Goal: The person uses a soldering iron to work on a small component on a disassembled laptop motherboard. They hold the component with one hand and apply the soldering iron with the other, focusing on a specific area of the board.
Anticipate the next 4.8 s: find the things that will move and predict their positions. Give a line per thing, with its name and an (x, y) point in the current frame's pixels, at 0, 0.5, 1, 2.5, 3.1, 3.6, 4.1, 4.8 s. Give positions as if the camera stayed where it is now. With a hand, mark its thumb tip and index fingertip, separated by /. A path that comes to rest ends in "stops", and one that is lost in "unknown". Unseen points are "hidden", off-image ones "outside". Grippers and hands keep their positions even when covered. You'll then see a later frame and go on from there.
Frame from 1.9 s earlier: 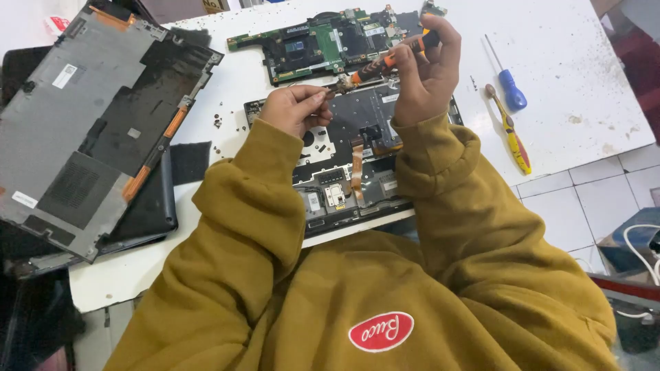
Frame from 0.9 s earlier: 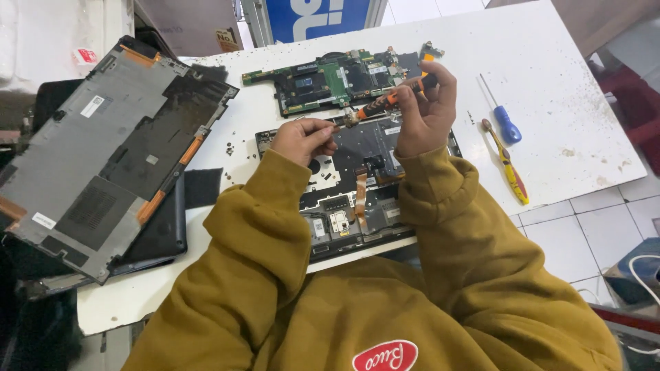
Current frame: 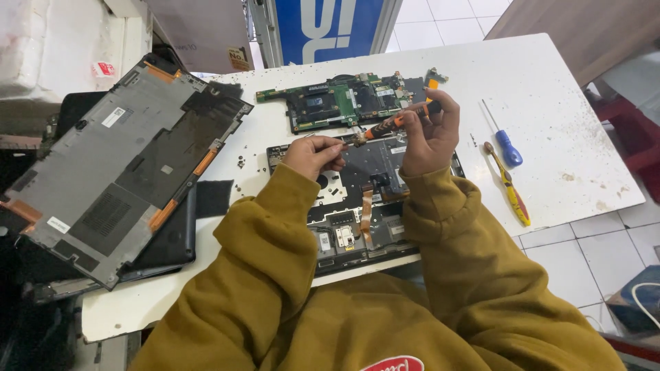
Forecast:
orange and black screwdriver: (388, 126) (398, 119) (397, 119) (398, 120) (394, 121) (393, 122) (384, 127) (372, 130)
right hand: (410, 111)/(427, 94) (422, 103)/(438, 88) (420, 104)/(434, 86) (416, 104)/(432, 87) (415, 104)/(431, 88) (415, 106)/(432, 88) (395, 113)/(407, 93) (380, 117)/(383, 101)

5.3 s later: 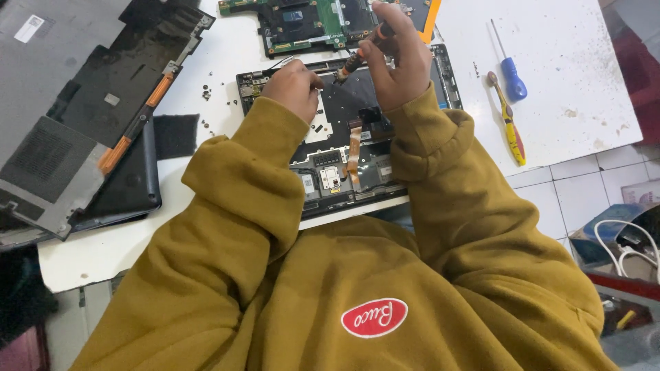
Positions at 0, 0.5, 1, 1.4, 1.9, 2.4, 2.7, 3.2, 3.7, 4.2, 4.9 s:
orange and black screwdriver: (359, 57) (352, 57) (353, 54) (346, 54) (342, 48) (342, 54) (342, 53) (343, 55) (342, 53) stops
left hand: (315, 89)/(321, 86) (315, 93)/(319, 90) (314, 90)/(320, 89) (318, 89)/(320, 94) (320, 93)/(325, 95) (314, 89)/(322, 92) (317, 89)/(321, 91) (312, 83)/(320, 83) (312, 97)/(311, 96) (319, 98)/(313, 100) (315, 101)/(316, 98)
right hand: (369, 39)/(375, 13) (364, 40)/(372, 8) (356, 42)/(370, 2) (338, 43)/(339, 8) (343, 31)/outside (343, 37)/outside (349, 38)/outside (334, 38)/(341, 11) (342, 37)/(339, 4) (344, 37)/outside (356, 34)/outside

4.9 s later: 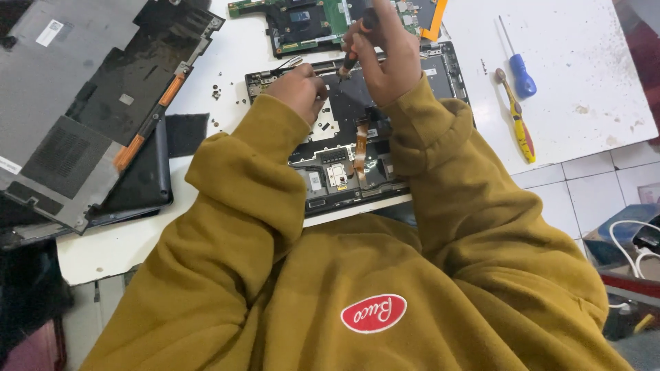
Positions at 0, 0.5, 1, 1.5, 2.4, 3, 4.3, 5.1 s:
orange and black screwdriver: (354, 52) (358, 47) (355, 50) (354, 54) (354, 53) (355, 53) (371, 42) (372, 40)
left hand: (322, 101)/(323, 97) (320, 99)/(320, 99) (321, 99)/(321, 101) (321, 98)/(321, 101) (323, 101)/(322, 99) (322, 104)/(321, 104) (328, 82)/(332, 85) (329, 84)/(333, 82)
right hand: (362, 33)/outside (352, 32)/(365, 1) (368, 33)/(354, 19) (346, 38)/(357, 2) (366, 38)/(356, 7) (348, 37)/(360, 3) (395, 13)/outside (402, 8)/outside

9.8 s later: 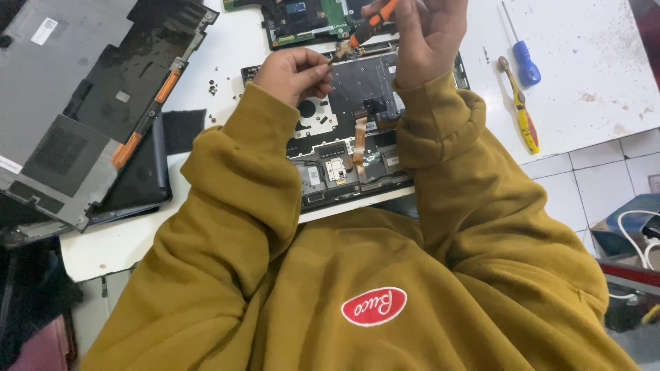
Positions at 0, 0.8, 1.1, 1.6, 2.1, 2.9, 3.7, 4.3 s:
left hand: (328, 68)/(330, 69) (322, 63)/(326, 64) (322, 63)/(326, 64) (322, 62)/(326, 63) (325, 63)/(329, 65) (324, 63)/(330, 62) (333, 90)/(339, 90) (334, 91)/(337, 89)
right hand: outside outside outside outside outside outside outside/(390, 14) outside/(393, 13)

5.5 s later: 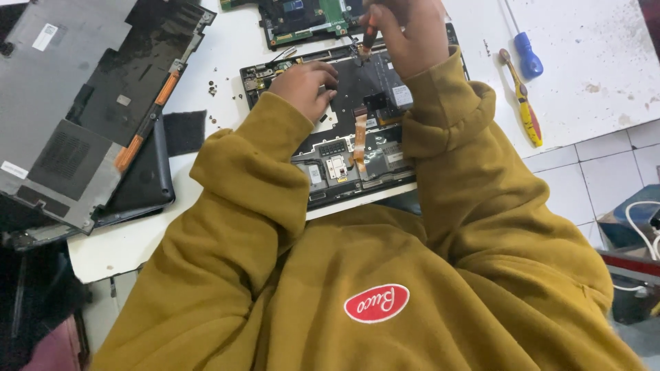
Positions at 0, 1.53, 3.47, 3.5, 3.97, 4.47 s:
left hand: (335, 91)/(336, 89) (285, 54)/(294, 50) (291, 55)/(298, 51) stops

